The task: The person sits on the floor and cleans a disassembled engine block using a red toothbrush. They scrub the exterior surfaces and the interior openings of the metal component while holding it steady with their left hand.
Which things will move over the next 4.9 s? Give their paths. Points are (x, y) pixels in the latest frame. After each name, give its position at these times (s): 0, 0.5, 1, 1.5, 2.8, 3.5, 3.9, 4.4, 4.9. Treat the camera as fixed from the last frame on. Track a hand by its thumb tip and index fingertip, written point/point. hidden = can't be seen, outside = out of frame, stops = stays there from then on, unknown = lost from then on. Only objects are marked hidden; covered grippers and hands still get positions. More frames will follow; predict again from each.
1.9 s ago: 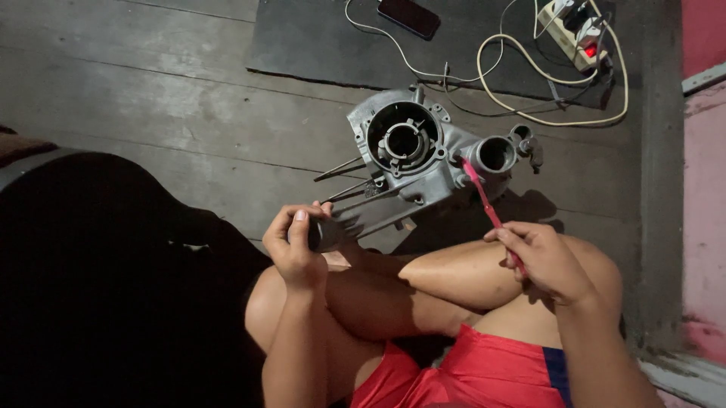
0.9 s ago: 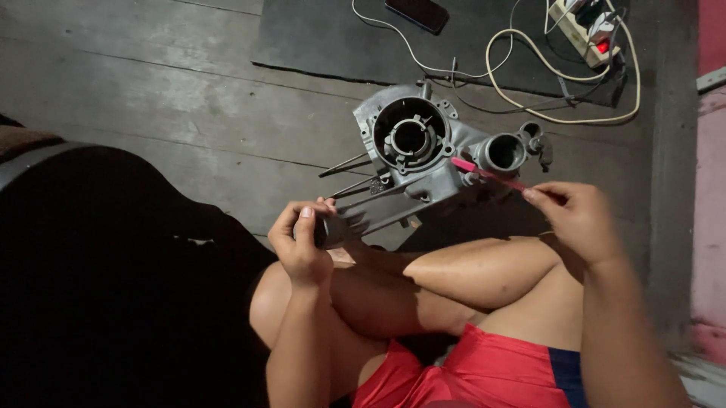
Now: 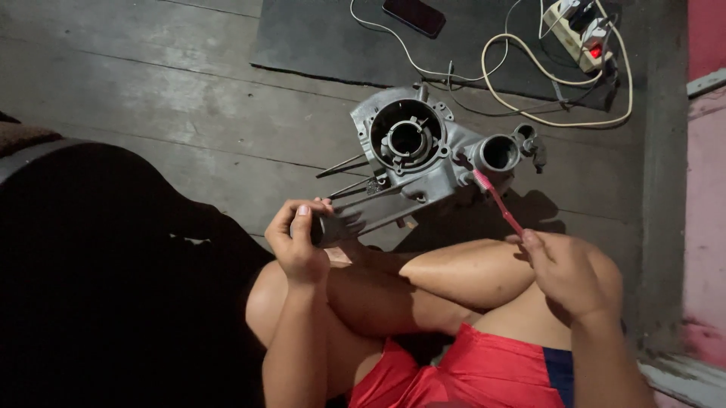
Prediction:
red toothbrush: (507, 215) (488, 222) (482, 214) (488, 219) (497, 211) (480, 200) (477, 192) (484, 205) (492, 216)
right hand: (527, 238)/(515, 239) (498, 249)/(488, 253) (493, 236)/(495, 236) (494, 242)/(497, 240) (504, 240)/(489, 241) (492, 225)/(473, 234) (489, 216)/(470, 227) (499, 226)/(480, 241) (507, 238)/(492, 254)

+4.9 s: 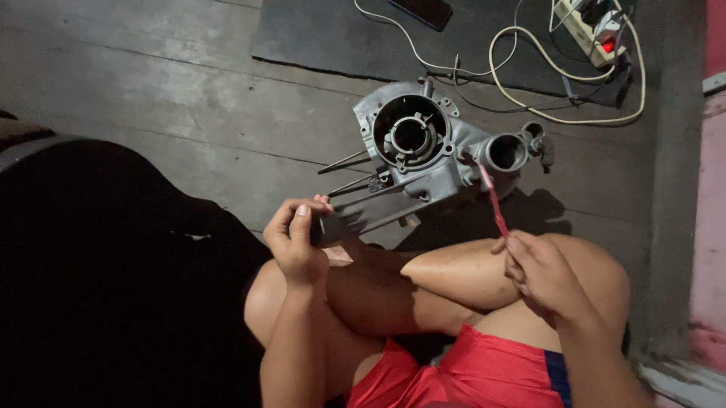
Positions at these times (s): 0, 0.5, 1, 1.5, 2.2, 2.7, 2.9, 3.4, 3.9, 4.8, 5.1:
red toothbrush: (498, 214) (480, 182) (491, 205) (501, 230) (484, 201) (489, 192) (495, 187) (510, 207) (497, 197) (551, 192) (538, 184)
right hand: (513, 237)/(498, 253) (492, 202)/(476, 214) (496, 227)/(488, 220) (510, 261)/(502, 252) (487, 226)/(478, 222) (493, 219)/(484, 213) (499, 214)/(490, 208) (520, 231)/(515, 219) (507, 220)/(503, 210) (546, 216)/(548, 203) (539, 210)/(534, 201)

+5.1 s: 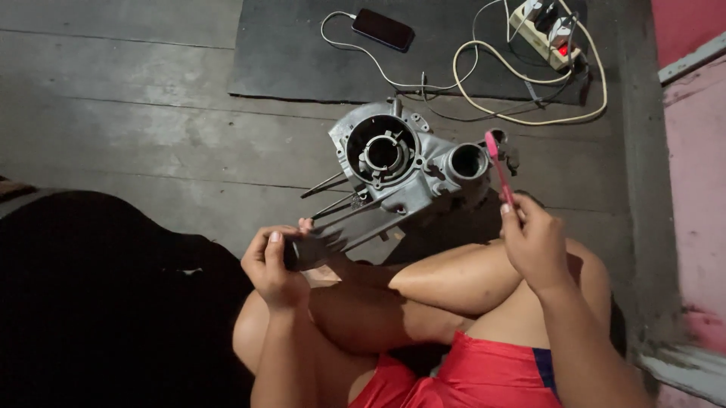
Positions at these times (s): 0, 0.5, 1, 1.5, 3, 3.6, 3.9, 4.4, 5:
red toothbrush: (505, 185) (498, 183) (509, 206) (523, 193) (501, 188) (490, 207) (492, 199) (507, 199) (492, 188)
right hand: (508, 209)/(503, 201) (499, 203)/(501, 193) (513, 230)/(515, 220) (526, 219)/(509, 205) (499, 206)/(483, 200) (485, 226)/(469, 219) (484, 221)/(472, 213) (495, 216)/(483, 206) (494, 207)/(501, 198)

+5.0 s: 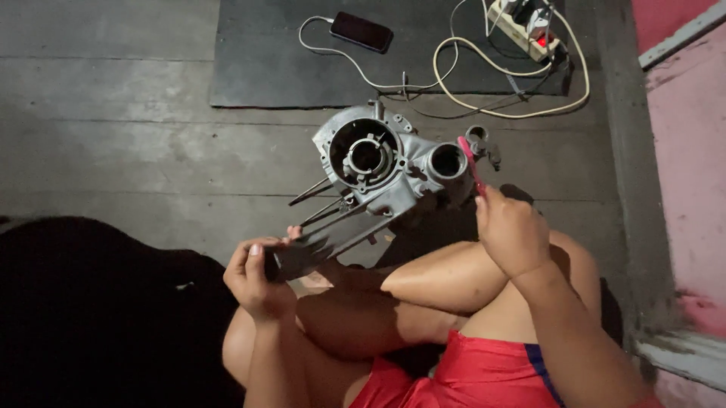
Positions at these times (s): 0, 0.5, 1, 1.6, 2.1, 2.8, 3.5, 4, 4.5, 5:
red toothbrush: (478, 184) (475, 172) (479, 187) (482, 198) (479, 205) (456, 234) (498, 179) (497, 191) (470, 201) (480, 194)
right hand: (480, 203)/(488, 194) (480, 191)/(484, 192) (485, 202)/(489, 203) (483, 226)/(488, 195) (477, 230)/(479, 201) (463, 262)/(459, 234) (514, 177)/(512, 169) (504, 187)/(503, 192) (484, 203)/(489, 197) (492, 195)/(489, 188)

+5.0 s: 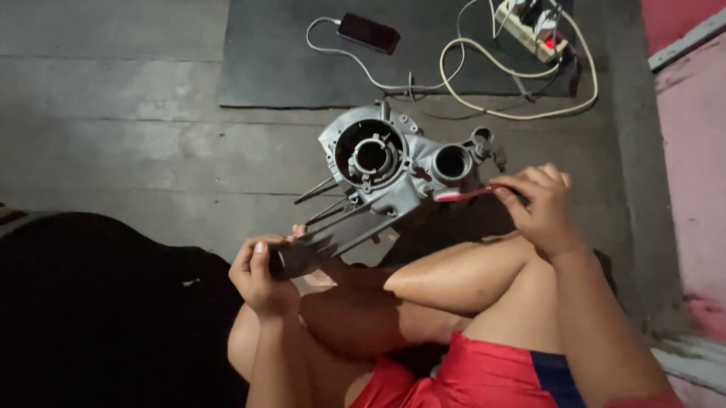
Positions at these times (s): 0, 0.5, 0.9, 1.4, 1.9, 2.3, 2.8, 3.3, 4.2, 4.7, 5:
red toothbrush: (482, 190) (478, 198) (486, 194) (498, 192) (501, 192) (500, 189) (504, 196) (507, 191) (459, 213) (449, 216) (452, 223)
right hand: (494, 191)/(491, 185) (491, 199)/(492, 194) (496, 193)/(499, 189) (509, 194)/(511, 194) (511, 192)/(515, 187) (507, 188)/(513, 183) (516, 200)/(514, 192) (505, 192)/(485, 208) (458, 225)/(444, 239) (446, 226)/(433, 244) (448, 231)/(433, 247)

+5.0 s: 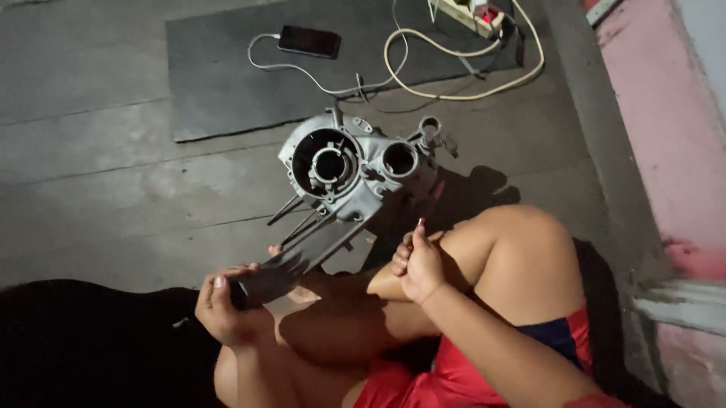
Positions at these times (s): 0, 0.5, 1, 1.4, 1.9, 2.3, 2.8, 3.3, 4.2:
red toothbrush: (424, 215) (421, 207) (408, 200) (411, 192) (417, 191) (415, 200) (413, 199) (418, 203) (416, 197)
right hand: (423, 224)/(410, 242) (419, 220)/(407, 236) (405, 216)/(395, 232) (412, 204)/(401, 221) (418, 196)/(404, 218) (413, 211)/(401, 231) (413, 213)/(400, 233) (420, 216)/(410, 237) (416, 212)/(405, 230)

